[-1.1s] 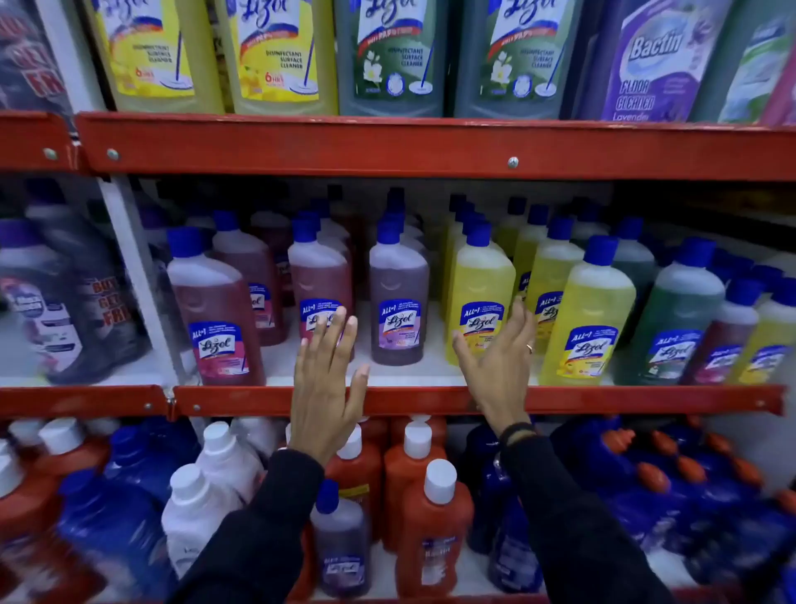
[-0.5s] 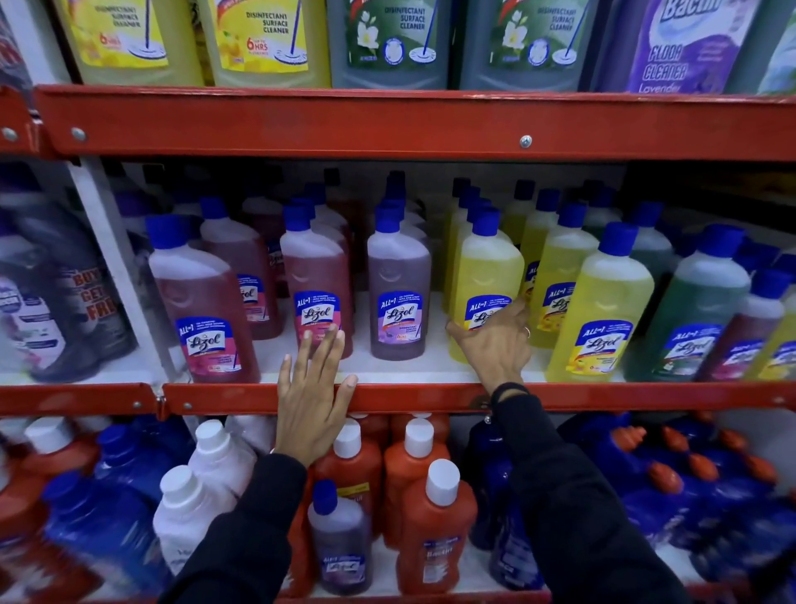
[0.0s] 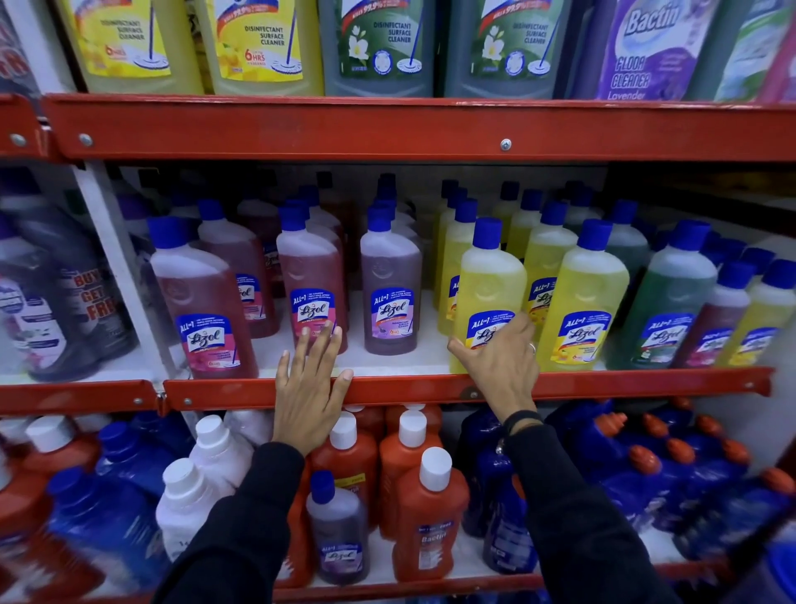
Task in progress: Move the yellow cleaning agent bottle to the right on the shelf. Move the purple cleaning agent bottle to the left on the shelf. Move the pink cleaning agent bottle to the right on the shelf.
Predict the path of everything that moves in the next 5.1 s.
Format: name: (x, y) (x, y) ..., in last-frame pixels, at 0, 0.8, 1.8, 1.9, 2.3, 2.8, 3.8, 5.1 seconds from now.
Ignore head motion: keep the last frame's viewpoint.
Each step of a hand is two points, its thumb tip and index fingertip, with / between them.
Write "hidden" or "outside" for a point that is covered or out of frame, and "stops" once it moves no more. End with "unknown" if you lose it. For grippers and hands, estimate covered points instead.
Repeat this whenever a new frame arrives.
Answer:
purple Lizol bottle with blue cap: (391, 285) (389, 281) (399, 302) stops
pink Lizol bottle with blue cap: (312, 283) (312, 283) (312, 283) (312, 283) (312, 283) (314, 287) (291, 306) (298, 305)
left hand: (346, 369)/(336, 329) (319, 378)/(309, 338) (306, 388)/(292, 347) (300, 397)/(287, 356) (271, 417)/(265, 372) (271, 418)/(265, 373) (231, 342)/(250, 314) (344, 332)/(363, 310)
right hand: (451, 338)/(519, 313) (354, 321)/(416, 289) (361, 342)/(442, 307) (357, 344)/(436, 316) (284, 320)/(343, 291) (277, 318)/(347, 291) (329, 335)/(309, 344) (444, 335)/(426, 321)

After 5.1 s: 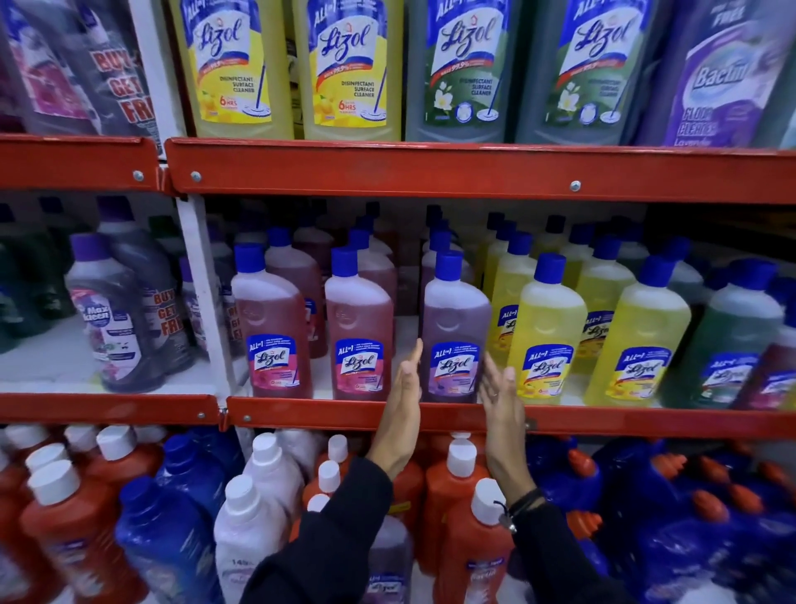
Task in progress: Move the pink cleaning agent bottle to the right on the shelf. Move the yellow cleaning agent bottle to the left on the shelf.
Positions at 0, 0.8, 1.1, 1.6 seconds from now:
left hand: (412, 359)/(423, 337) (509, 363)/(518, 348) (522, 355)/(519, 341) (496, 357)/(511, 343)
right hand: (504, 365)/(481, 350) (613, 370)/(592, 347) (612, 372)/(570, 352) (613, 370)/(570, 352)

